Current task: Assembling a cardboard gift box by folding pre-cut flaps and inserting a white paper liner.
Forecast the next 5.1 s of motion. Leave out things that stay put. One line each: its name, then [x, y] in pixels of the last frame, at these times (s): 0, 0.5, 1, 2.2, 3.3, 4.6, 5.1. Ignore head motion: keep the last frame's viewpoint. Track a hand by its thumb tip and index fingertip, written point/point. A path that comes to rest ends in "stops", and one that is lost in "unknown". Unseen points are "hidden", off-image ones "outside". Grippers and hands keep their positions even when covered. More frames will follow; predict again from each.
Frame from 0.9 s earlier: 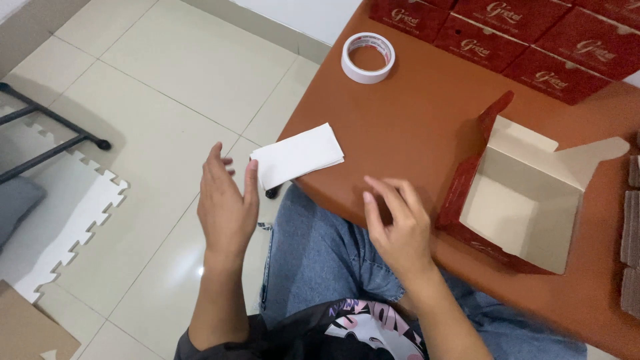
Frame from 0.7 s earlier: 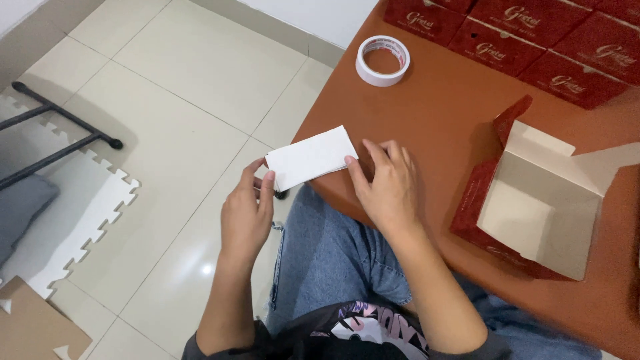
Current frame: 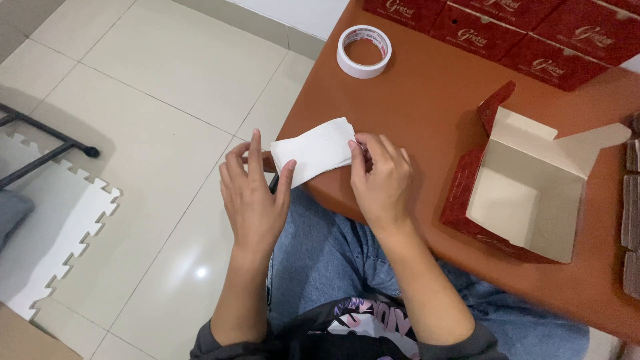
white paper liner: [313, 150] [493, 200] [517, 214] [601, 240] [601, 240] hidden hidden
red cardboard gift box with floral kraft lid: [523, 196] [523, 196] [523, 196] [525, 200] [545, 217] [547, 213] [538, 204]
left hand: [293, 161]/[256, 134] [410, 179]/[400, 176] [449, 178]/[453, 165] [497, 78]/[483, 61] [452, 201]/[503, 166] [499, 243]/[511, 190] [485, 216]/[495, 181]
right hand: [351, 143]/[354, 141] [535, 216]/[539, 216] [529, 221]/[529, 223] outside/[630, 144] [624, 271]/[610, 212] [537, 257]/[600, 216] [526, 247]/[586, 216]

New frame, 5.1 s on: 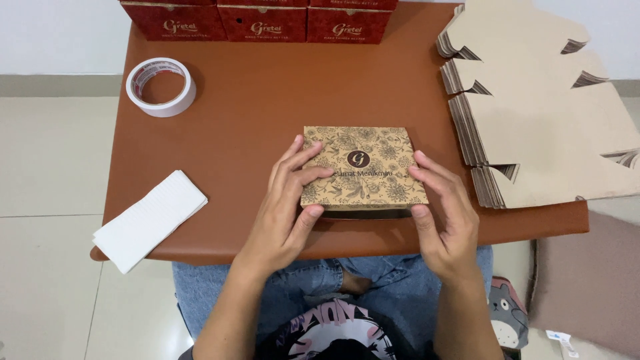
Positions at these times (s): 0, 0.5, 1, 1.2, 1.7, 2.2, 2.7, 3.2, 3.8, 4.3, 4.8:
left hand: [315, 210]/[323, 164] [312, 209]/[315, 149] [317, 199]/[321, 169] [321, 201]/[322, 172] [328, 212]/[331, 179] [326, 214]/[335, 187] [325, 214]/[339, 189] [324, 212]/[338, 187] [318, 210]/[298, 159] [321, 214]/[297, 160] [315, 209]/[303, 161]
right hand: [381, 209]/[410, 159] [385, 206]/[408, 169] [413, 203]/[399, 178] [405, 219]/[395, 183] [397, 221]/[394, 200] [396, 223]/[394, 203] [400, 221]/[387, 210] [395, 218]/[387, 203] [380, 222]/[385, 185] [376, 219]/[381, 187] [375, 229]/[379, 198]

